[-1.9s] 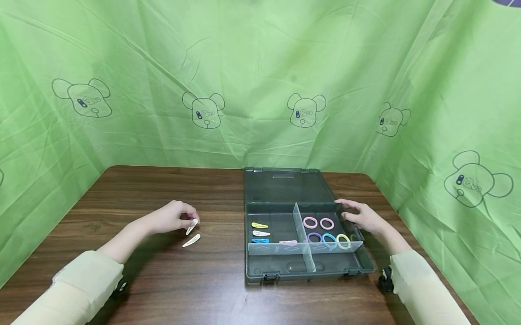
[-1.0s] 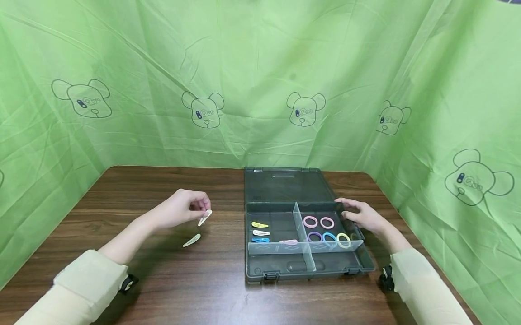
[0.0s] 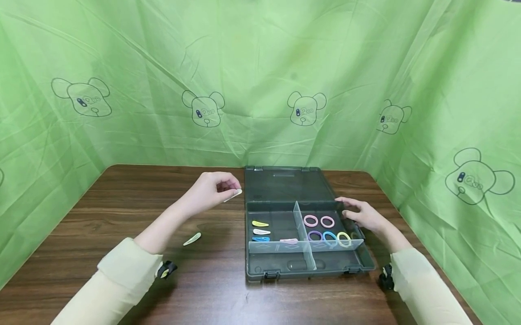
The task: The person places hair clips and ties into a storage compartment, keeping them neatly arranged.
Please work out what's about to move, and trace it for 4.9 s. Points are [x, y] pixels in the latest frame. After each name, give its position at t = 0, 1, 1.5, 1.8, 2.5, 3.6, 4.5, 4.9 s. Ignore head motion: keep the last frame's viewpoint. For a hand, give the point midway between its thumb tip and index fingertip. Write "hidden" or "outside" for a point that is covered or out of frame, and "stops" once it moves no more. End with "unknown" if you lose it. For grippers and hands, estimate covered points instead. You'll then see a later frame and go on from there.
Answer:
white snap hair clip: [233, 195] [270, 203] [282, 216] [284, 224] [285, 231] stops
left hand: [237, 193] [275, 202] [287, 216] [289, 225] [289, 232] [288, 227] [273, 218] [255, 216]

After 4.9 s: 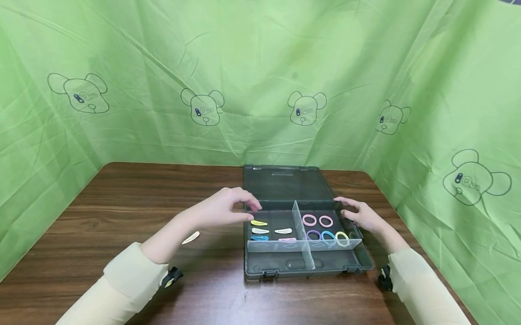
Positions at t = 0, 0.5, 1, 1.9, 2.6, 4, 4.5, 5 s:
cream snap hair clip: [191, 237] [191, 237] [191, 237] [191, 233] [193, 236] [203, 228] [217, 211] [238, 200]
left hand: [255, 216] [223, 217] [201, 222] [192, 233] [191, 238] [200, 229] [215, 213] [237, 202]

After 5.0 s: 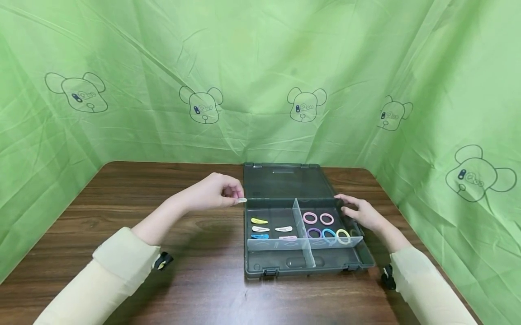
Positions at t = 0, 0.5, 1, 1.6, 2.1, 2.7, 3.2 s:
cream snap hair clip: [239, 200] [258, 196] [273, 199] [281, 213] [282, 220] stops
left hand: [237, 202] [256, 197] [273, 201] [283, 214] [284, 222] [283, 223] [283, 219]

